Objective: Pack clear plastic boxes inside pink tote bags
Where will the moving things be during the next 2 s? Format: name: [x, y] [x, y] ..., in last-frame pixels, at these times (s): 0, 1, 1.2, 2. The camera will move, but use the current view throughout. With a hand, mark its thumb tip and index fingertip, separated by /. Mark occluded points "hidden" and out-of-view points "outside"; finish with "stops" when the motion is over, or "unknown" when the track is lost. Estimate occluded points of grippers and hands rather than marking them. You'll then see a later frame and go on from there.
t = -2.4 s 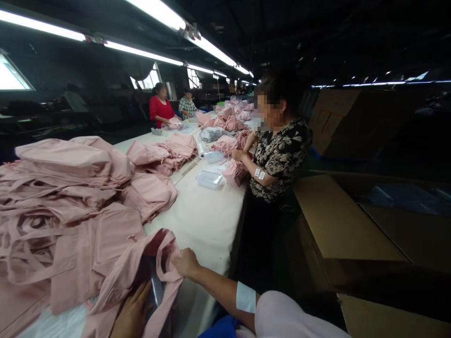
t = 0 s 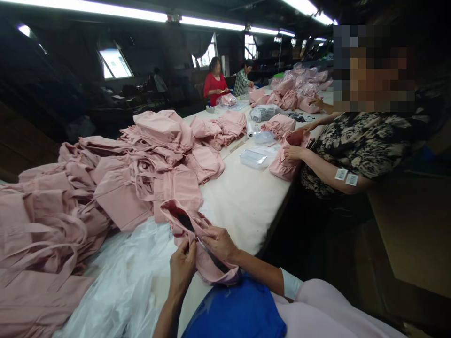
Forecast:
pink tote bag: [201, 244] [206, 242] [213, 232] [225, 218]
left hand: [196, 241]/[198, 241] [197, 235]/[200, 239] [201, 230]/[206, 234] [197, 234]/[190, 225]
right hand: [200, 237]/[197, 242] [203, 237]/[202, 241] [219, 240]/[214, 239] [250, 177]/[247, 178]

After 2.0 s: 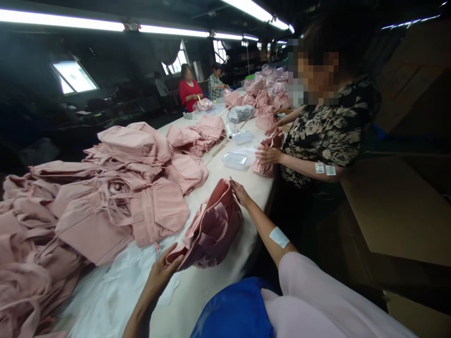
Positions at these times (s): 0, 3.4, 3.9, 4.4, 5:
pink tote bag: [159, 211] [159, 211] [156, 216] [179, 220] [190, 253]
right hand: [230, 181]/[227, 183] [199, 143]/[197, 142] [157, 223]/[159, 210] [175, 210]/[174, 196] [199, 229]/[203, 243]

